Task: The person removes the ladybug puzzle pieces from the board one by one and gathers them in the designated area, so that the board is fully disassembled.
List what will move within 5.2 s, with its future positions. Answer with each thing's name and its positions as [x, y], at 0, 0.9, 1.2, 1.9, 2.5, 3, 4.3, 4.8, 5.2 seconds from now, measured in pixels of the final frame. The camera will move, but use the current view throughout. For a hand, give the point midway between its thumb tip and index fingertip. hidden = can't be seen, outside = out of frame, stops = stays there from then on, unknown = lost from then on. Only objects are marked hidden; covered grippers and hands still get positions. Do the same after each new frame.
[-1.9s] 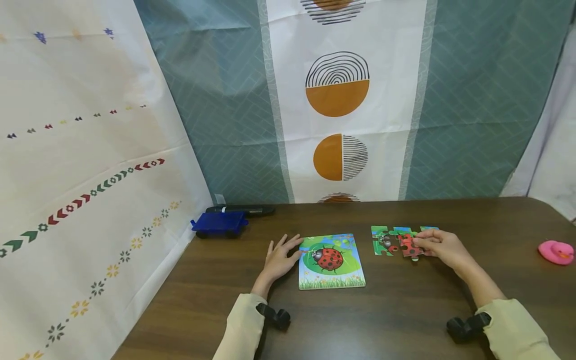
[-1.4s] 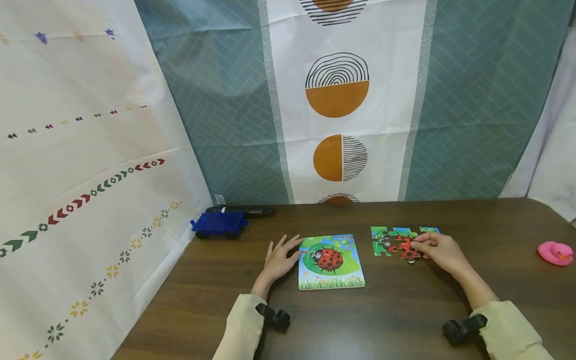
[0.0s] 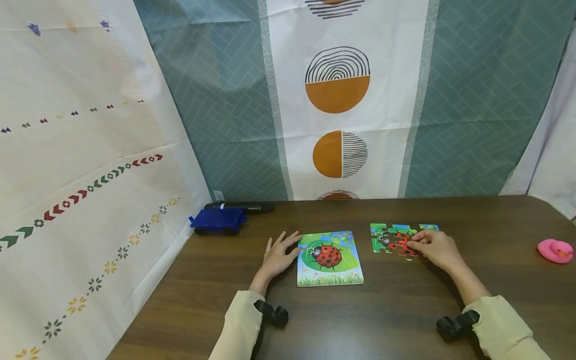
red and green puzzle piece: [347, 257] [347, 257] [346, 256] [346, 256] [347, 254] [348, 254] [359, 235] [408, 233] [430, 245]
right hand: [409, 244] [339, 251] [333, 256] [333, 259] [336, 257] [340, 262] [357, 236] [408, 226] [431, 238]

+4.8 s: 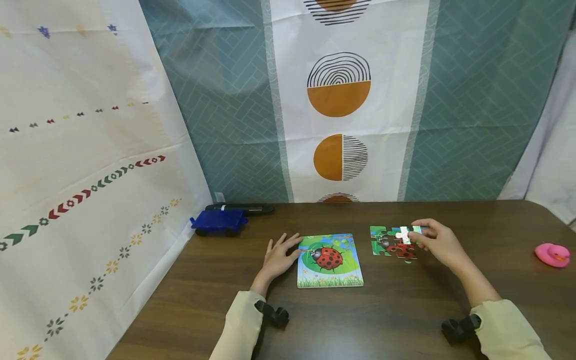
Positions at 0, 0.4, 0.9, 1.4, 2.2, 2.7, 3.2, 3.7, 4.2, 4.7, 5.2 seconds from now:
red and green puzzle piece: [408, 235] [429, 247] [429, 251] [430, 252] stops
right hand: [408, 229] [430, 241] [429, 246] [433, 248] [432, 240] [370, 241] [329, 250] [314, 262] [307, 273] [307, 272] [309, 266]

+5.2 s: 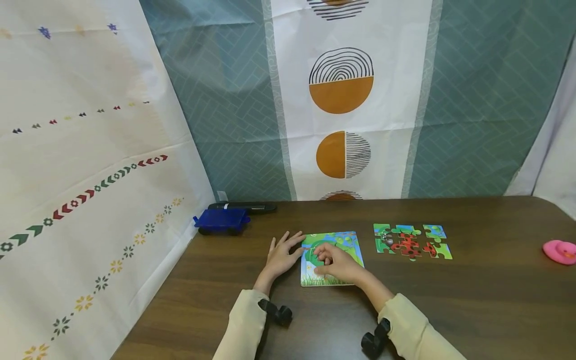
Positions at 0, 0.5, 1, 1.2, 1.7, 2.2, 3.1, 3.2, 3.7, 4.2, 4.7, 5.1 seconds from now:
white and green corner puzzle piece: [314, 273] [315, 266] [324, 261] [334, 260] [365, 259] [384, 260] [389, 266] stops
right hand: [312, 264] [314, 255] [326, 249] [335, 249] [364, 246] [381, 247] [385, 258] [385, 259] [384, 260] [364, 262] [337, 268] [331, 273]

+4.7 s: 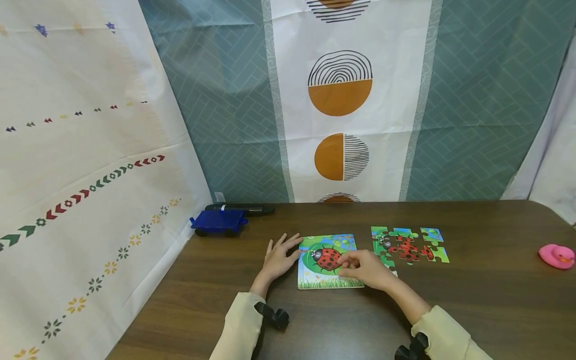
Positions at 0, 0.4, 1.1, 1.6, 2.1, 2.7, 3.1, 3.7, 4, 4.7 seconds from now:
grass edge puzzle piece: [331, 278] [330, 277] [331, 279] [331, 277] [355, 266] [411, 272] [412, 272] stops
right hand: [335, 271] [328, 275] [330, 278] [332, 274] [357, 258] [411, 261] [413, 263] [414, 269] [414, 270] [394, 259]

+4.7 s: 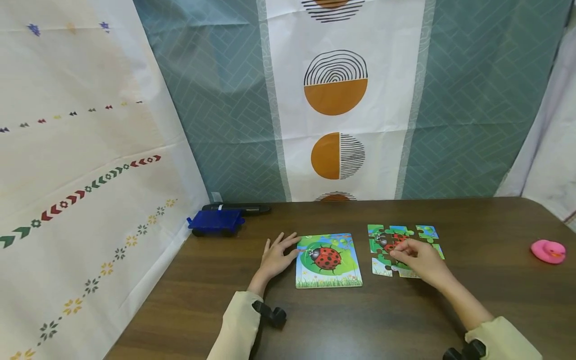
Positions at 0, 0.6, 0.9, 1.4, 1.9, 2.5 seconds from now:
right hand: [390, 257] [339, 270] stops

